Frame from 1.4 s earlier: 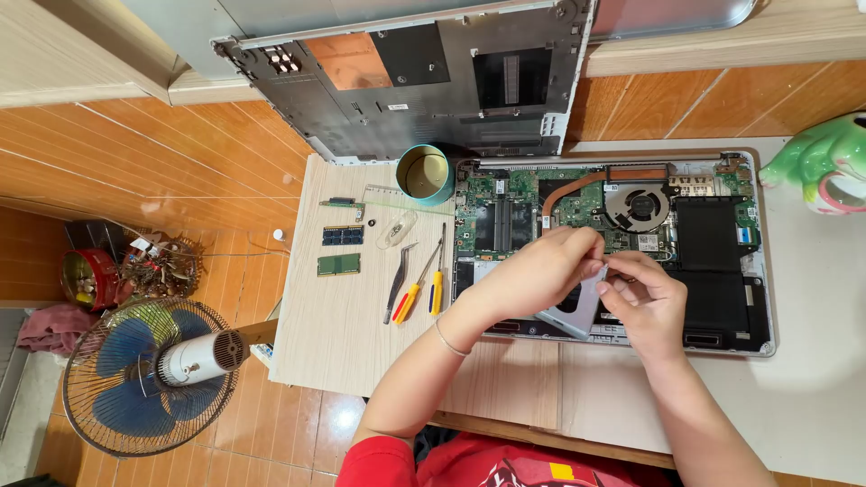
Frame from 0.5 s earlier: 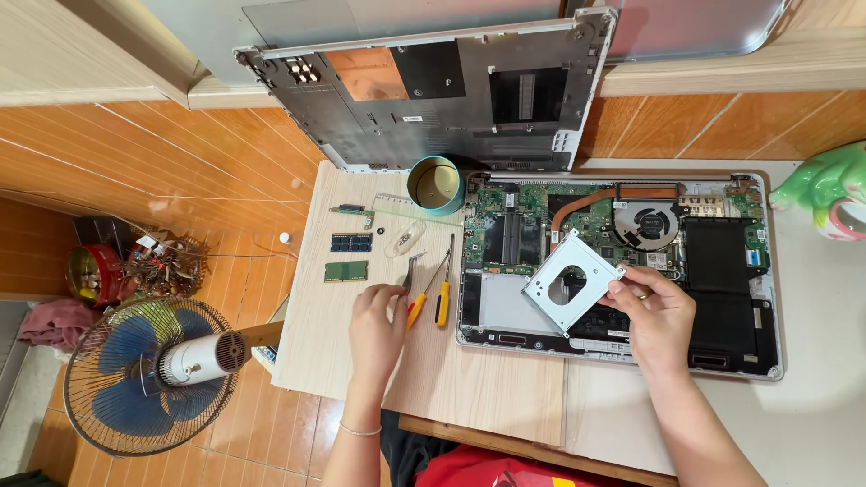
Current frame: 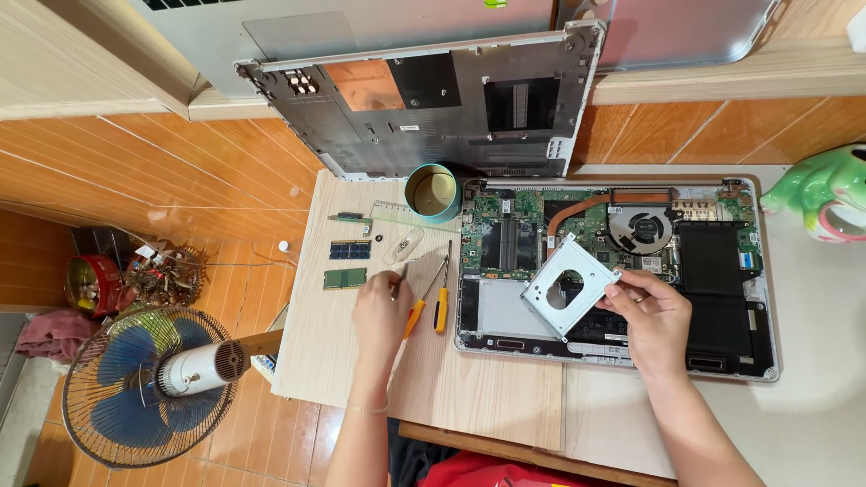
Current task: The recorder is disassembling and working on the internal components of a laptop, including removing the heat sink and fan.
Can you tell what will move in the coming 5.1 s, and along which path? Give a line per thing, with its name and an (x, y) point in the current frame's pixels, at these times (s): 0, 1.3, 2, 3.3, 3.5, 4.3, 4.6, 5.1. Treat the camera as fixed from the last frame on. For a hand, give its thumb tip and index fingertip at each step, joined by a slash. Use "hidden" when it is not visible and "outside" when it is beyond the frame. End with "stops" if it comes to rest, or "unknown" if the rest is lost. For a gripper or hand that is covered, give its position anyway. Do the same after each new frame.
silver metal drive caddy: (568, 285) (562, 272) (558, 275) (561, 289) (560, 289) (466, 296) (323, 326) (333, 327)
dark curved tweezers: (401, 280) (571, 313) (550, 314) (395, 287) (424, 315) stops
left hand: (403, 282)/(396, 280) (586, 322)/(593, 290) (576, 306)/(583, 292) (384, 306)/(397, 291) (389, 323)/(406, 300) (428, 312)/(434, 314) (287, 325)/(289, 320) (331, 327)/(316, 313)
right hand: (613, 289)/(616, 274) (604, 300)/(610, 278) (599, 302)/(604, 283) (611, 290)/(613, 273) (613, 291)/(614, 273) (578, 325)/(576, 309) (588, 313)/(581, 300) (613, 307)/(604, 297)

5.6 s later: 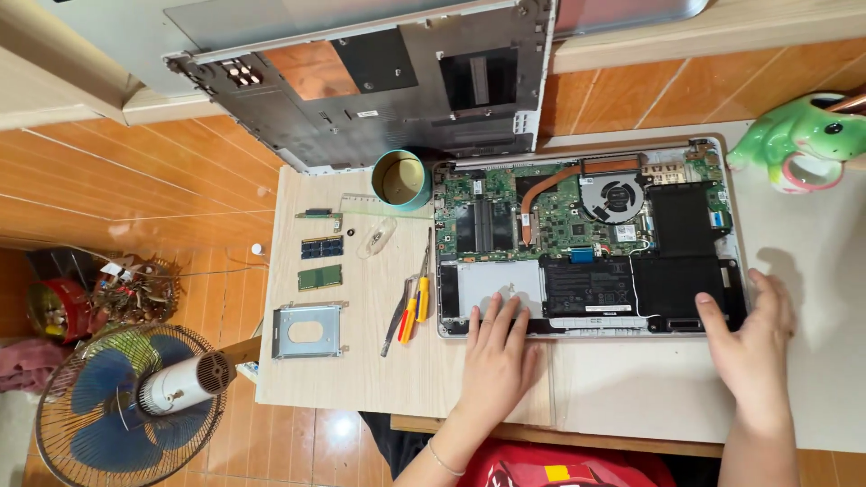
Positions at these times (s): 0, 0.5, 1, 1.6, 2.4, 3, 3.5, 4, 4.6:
red and yellow screwdriver: (413, 304) (413, 304) (413, 304) (405, 312) (530, 357) (512, 374) (512, 411) (503, 407) (463, 380)
opened laptop with exposed motherboard: (587, 243) (583, 242) (580, 246) (572, 253) (572, 253) (564, 262) (572, 295) (577, 305) (578, 299)
left hand: (533, 348)/(524, 310) (513, 344)/(517, 312) (505, 351)/(509, 319) (405, 333)/(398, 312) (525, 361)/(521, 330) (506, 379)/(510, 346) (509, 417)/(513, 390) (499, 408)/(500, 380) (469, 382)/(463, 362)
right hand: (702, 298)/(753, 280) (691, 311)/(728, 280) (672, 331)/(707, 295) (691, 321)/(714, 305) (723, 288)/(736, 264) (698, 313)/(716, 290) (715, 367)/(734, 341) (706, 359)/(755, 326) (685, 321)/(730, 304)

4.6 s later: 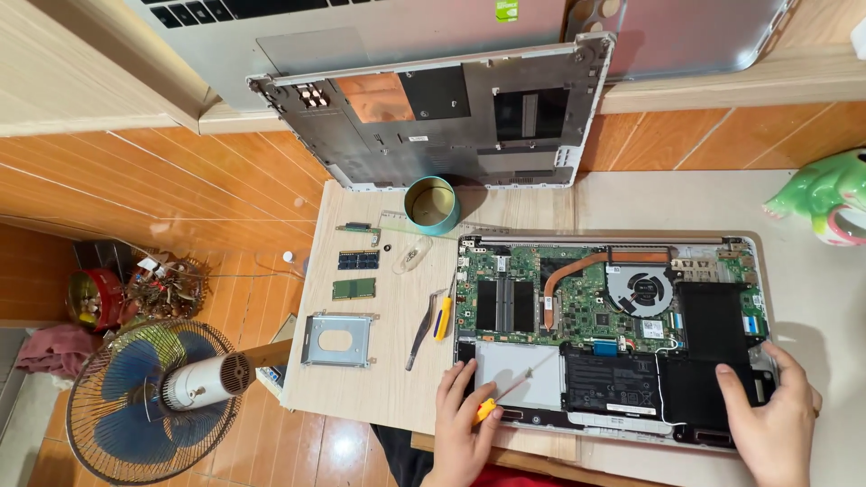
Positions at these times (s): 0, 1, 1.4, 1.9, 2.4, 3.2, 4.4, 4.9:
red and yellow screwdriver: (490, 405) (496, 280) (516, 288) hidden hidden hidden hidden hidden
left hand: (496, 408)/(490, 386) (483, 295)/(485, 273) (503, 299)/(498, 292) (503, 295)/(505, 291) (519, 298)/(517, 292) (545, 290)/(542, 280) (553, 298)/(554, 284) (542, 296)/(540, 287)
right hand: (721, 372)/(770, 359) (559, 353)/(549, 321) (552, 357)/(544, 314) (551, 357)/(543, 315) (552, 359)/(544, 317) stops

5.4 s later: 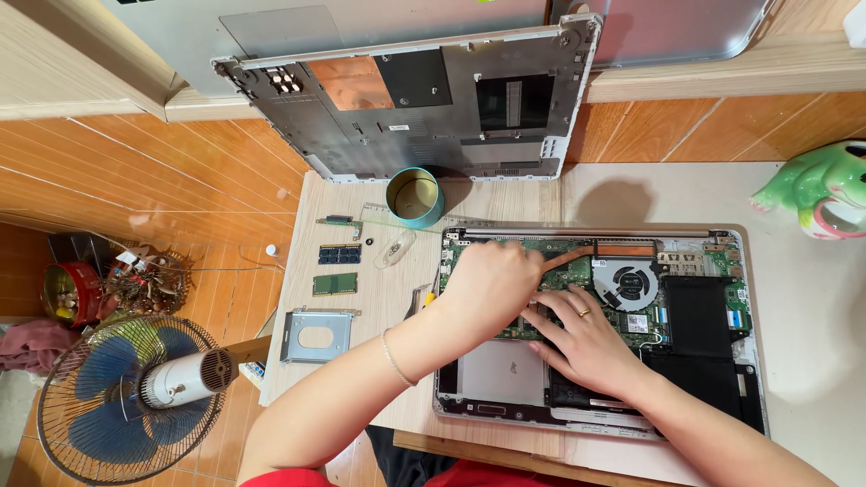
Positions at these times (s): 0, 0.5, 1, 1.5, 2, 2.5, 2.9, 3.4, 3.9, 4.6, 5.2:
dark curved tweezers: (413, 303) (413, 303) (413, 303) (413, 303) (413, 303) (413, 303) (420, 319) (474, 354) (485, 306) (490, 287) (389, 245)
red and yellow screwdriver: hidden hidden hidden hidden (360, 338) (369, 328) (386, 321) stops
left hand: (523, 286)/(527, 272) (528, 286)/(542, 263) (497, 262)/(476, 273) (478, 276)/(458, 285) (373, 329)/(367, 319) (407, 330)/(395, 322) (429, 327)/(424, 310) (498, 357)/(509, 339) (501, 307)/(501, 294) (502, 288)/(499, 278) (417, 232)/(415, 223)
right hand: (532, 345)/(526, 309) (534, 340)/(527, 312) (529, 341)/(524, 292) (523, 341)/(524, 282) (521, 340)/(525, 283) (524, 341)/(529, 284) stops

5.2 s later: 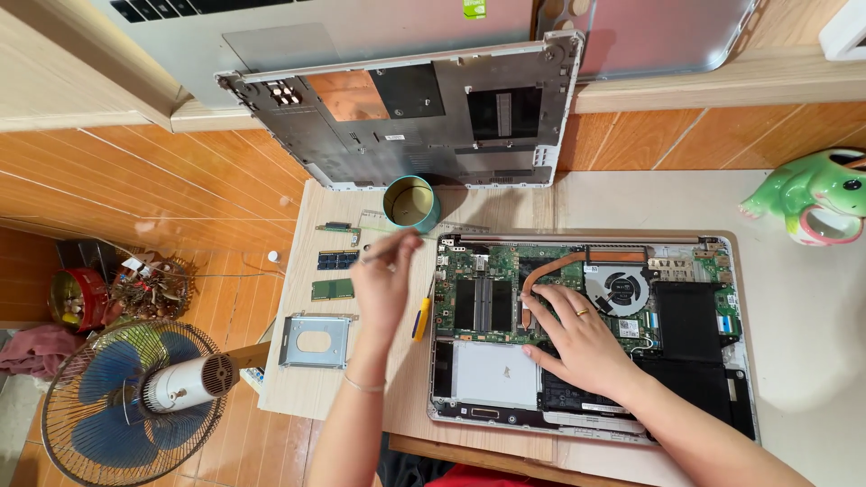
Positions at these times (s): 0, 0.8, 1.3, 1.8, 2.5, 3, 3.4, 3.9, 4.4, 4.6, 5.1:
dark curved tweezers: (384, 252) (394, 309) (407, 322) stops
red and yellow screwdriver: (380, 325) (380, 325) (372, 331) (468, 338) (498, 343) hidden hidden hidden hidden hidden hidden
left hand: (414, 239)/(412, 231) (390, 329)/(407, 305) (375, 341)/(376, 308) (453, 348)/(465, 332) (465, 351)/(472, 340) (515, 356)/(512, 344) (526, 343)/(529, 331) (512, 340)/(512, 330) (519, 337)/(522, 325) (514, 336)/(515, 324) (519, 335)/(521, 315)
right hand: (525, 349)/(527, 293) (523, 348)/(525, 294) (523, 349)/(524, 294) (527, 341)/(513, 306) (525, 343)/(512, 307) (537, 344)/(522, 310) (534, 345)/(532, 307) stops

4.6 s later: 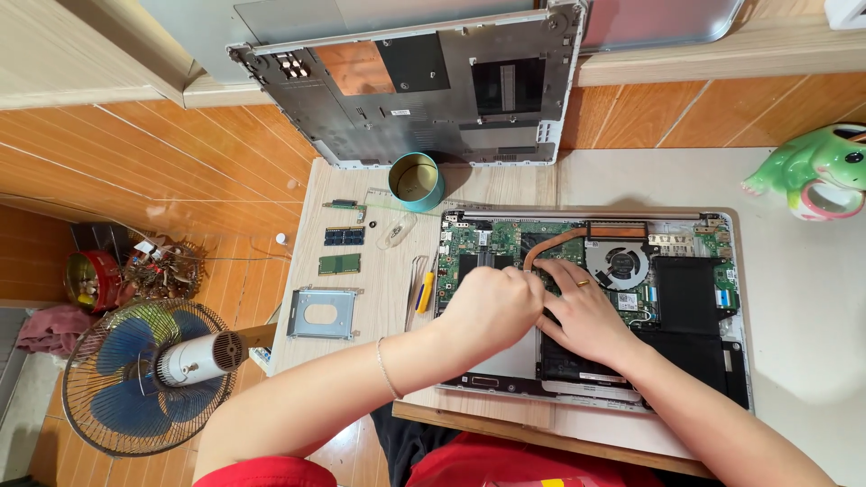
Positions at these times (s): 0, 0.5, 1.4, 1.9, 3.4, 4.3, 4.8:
dark curved tweezers: (411, 291) (411, 291) (411, 291) hidden (448, 344) (479, 321) (482, 315)
red and yellow screwdriver: hidden hidden hidden (461, 274) (381, 295) stops
left hand: (518, 308)/(519, 296) (522, 305)/(525, 286) (521, 312)/(529, 295) (458, 263)/(448, 261) (466, 358)/(472, 328) (503, 323)/(491, 318) (504, 317)/(489, 315)
right hand: (535, 317)/(535, 281) (535, 317)/(535, 283) (534, 327)/(534, 310) (530, 320)/(521, 307) (536, 313)/(526, 294) stops

